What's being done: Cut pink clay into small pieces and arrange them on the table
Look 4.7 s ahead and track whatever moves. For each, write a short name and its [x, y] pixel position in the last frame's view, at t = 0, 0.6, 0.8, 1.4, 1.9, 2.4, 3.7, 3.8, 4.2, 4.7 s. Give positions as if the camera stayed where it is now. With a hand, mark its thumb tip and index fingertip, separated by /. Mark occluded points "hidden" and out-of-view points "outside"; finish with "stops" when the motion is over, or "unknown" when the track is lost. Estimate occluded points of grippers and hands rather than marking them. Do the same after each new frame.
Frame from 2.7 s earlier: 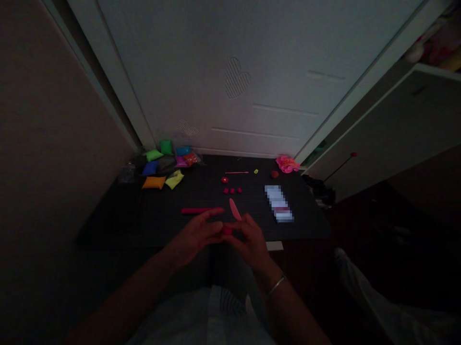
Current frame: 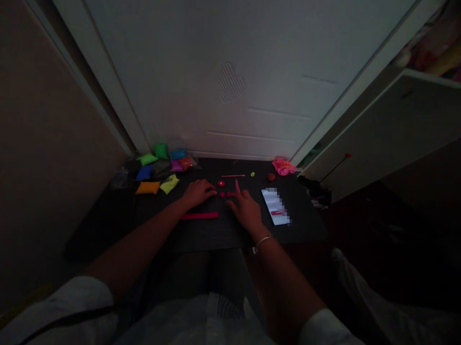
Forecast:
pink plastic clay knife: [238, 188] [228, 181] [228, 182] [236, 178] [245, 237] [245, 237] [226, 231] [225, 230] [223, 229] [237, 221]
long pink clay roll: [200, 216] [200, 216] [200, 216] [200, 216] [200, 216] [200, 216] [200, 216] [200, 216] [202, 217] [223, 220]
left hand: [217, 193]/[216, 190] [218, 197]/[217, 193] [218, 198]/[217, 193] [214, 197]/[215, 189] [184, 221]/[183, 207] [186, 218]/[183, 205] [187, 219]/[187, 206] [187, 219]/[187, 205] [199, 219]/[199, 207] [218, 224]/[225, 214]
right hand: [229, 202]/[230, 195] [224, 196]/[223, 192] [224, 196]/[223, 193] [232, 190]/[230, 186] [248, 251]/[248, 237] [245, 251]/[240, 247] [230, 250]/[228, 227] [229, 250]/[227, 229] [227, 239]/[228, 238] [239, 229]/[239, 230]

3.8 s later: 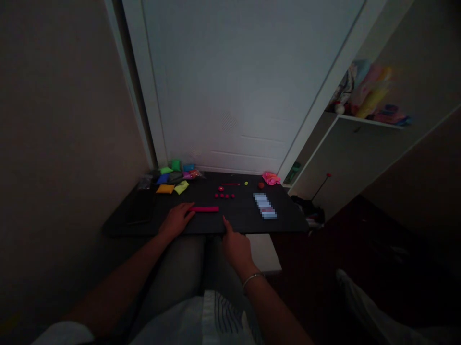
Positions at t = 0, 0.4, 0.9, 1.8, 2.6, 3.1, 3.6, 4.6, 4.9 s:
pink plastic clay knife: [225, 220] [223, 220] [233, 213] [229, 213] [228, 214] [229, 214] [229, 216] [229, 214] [240, 210]
long pink clay roll: [205, 209] [207, 210] [223, 212] [213, 213] [214, 213] [215, 214] [215, 214] [211, 214] [211, 213]
left hand: [194, 212]/[194, 204] [203, 213]/[204, 205] [218, 217]/[224, 210] [223, 221]/[227, 212] [222, 222]/[228, 213] [226, 216]/[228, 212] [226, 214]/[227, 214] [224, 214]/[225, 213] [223, 214]/[226, 208]
right hand: [228, 236]/[226, 220] [226, 228]/[227, 229] [235, 221]/[236, 223] [231, 221]/[230, 223] [231, 223]/[229, 225] [231, 221]/[229, 224] [231, 222]/[230, 225] [234, 221]/[233, 224] [246, 216]/[246, 220]

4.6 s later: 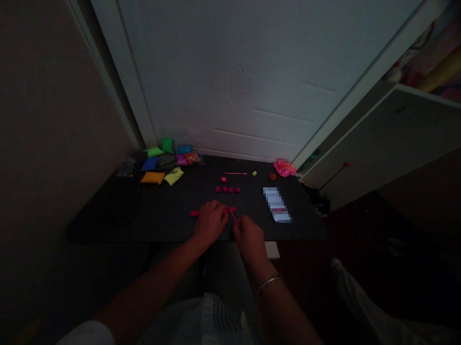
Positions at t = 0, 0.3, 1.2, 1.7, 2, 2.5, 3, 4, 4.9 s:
pink plastic clay knife: [233, 216] [246, 210] [250, 217] stops
small pink clay piece: [233, 209] [233, 209] [225, 218] [226, 228] [226, 231] [226, 229] [224, 228] [238, 183] [237, 182]
left hand: [226, 213]/[226, 210] [225, 213]/[227, 204] [230, 218]/[232, 220] [227, 228]/[232, 228] [226, 230]/[231, 231] [225, 228]/[227, 230] [224, 227]/[227, 230] [211, 183]/[211, 184] [210, 185]/[210, 187]
right hand: [238, 223]/[236, 225] [252, 216]/[252, 219] [228, 223]/[226, 212] [223, 231]/[221, 220] [222, 234]/[219, 224] [221, 232]/[221, 217] [222, 231]/[220, 222] [237, 185]/[236, 182] [236, 180]/[236, 182]

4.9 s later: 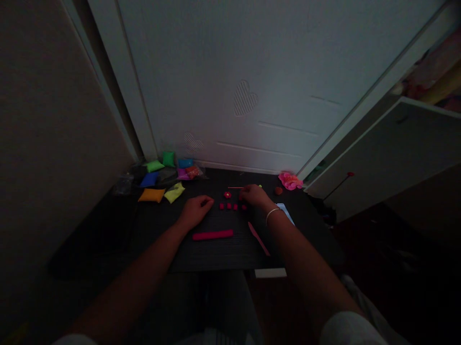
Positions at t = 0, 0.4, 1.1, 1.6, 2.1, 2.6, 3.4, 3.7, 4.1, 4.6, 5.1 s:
pink plastic clay knife: [258, 239] [258, 239] [258, 239] [251, 235] [240, 239] [233, 239] [232, 237] [231, 238] [232, 239] [231, 234] [235, 238]
long pink clay roll: [213, 235] [213, 235] [213, 235] [213, 235] [225, 234] [225, 233] [225, 234] [225, 233] stops
left hand: [214, 202]/[214, 203] [214, 202]/[214, 204] [214, 203]/[214, 205] [217, 205]/[217, 205] [226, 241]/[226, 231] [228, 236]/[229, 233] [228, 237]/[229, 233] [227, 237]/[229, 232] [228, 236]/[229, 232] [227, 235]/[228, 232] [225, 234]/[225, 231]
right hand: [241, 194]/[241, 197] [240, 196]/[242, 193] [253, 208]/[254, 212] [256, 240]/[257, 244] [242, 250]/[243, 250] [236, 249]/[237, 251] [235, 248]/[234, 251] [233, 248]/[233, 251] [233, 248]/[233, 251] [233, 242]/[233, 244] [240, 251]/[239, 253]

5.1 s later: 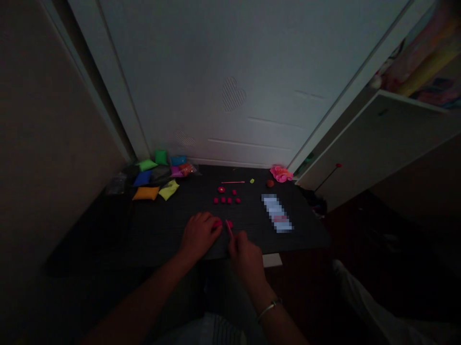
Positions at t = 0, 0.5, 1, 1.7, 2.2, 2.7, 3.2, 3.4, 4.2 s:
pink plastic clay knife: [230, 230] [250, 214] [235, 218] [229, 217] [228, 214] [221, 206] stops
long pink clay roll: [217, 225] [217, 225] [218, 225] [204, 228] stops
small pink clay piece: [230, 223] [237, 228] [232, 226] [226, 223] [227, 220] [219, 209] stops
left hand: [220, 227]/[219, 224] [218, 224]/[221, 216] [215, 219]/[220, 213] [210, 195]/[212, 192] [209, 196]/[212, 193] [218, 206]/[220, 204] [218, 207]/[218, 195] [218, 205]/[218, 194] [216, 199]/[218, 191]
right hand: [234, 241]/[234, 244] [248, 225]/[246, 223] [234, 225]/[236, 228] [229, 224]/[233, 225] [227, 221]/[227, 213] [220, 212]/[215, 207] [214, 210]/[214, 208] [214, 212]/[215, 211] [214, 213]/[212, 208]

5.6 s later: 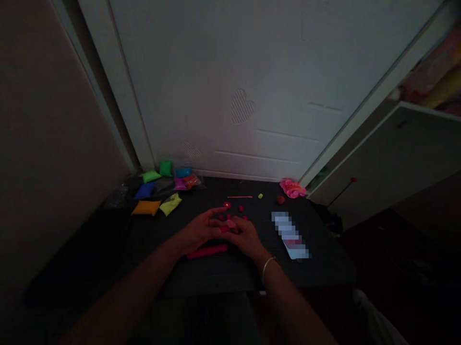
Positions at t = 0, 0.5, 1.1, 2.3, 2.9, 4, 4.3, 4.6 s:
left hand: [222, 232]/[226, 209] [223, 228]/[226, 208] [224, 228]/[224, 208] [223, 225]/[224, 210] stops
right hand: [220, 234]/[224, 233] [221, 232]/[223, 228] [219, 233]/[220, 224] [219, 233]/[218, 217] [221, 230]/[220, 228] [219, 232]/[218, 224] [222, 228]/[222, 220] [222, 228]/[221, 224]

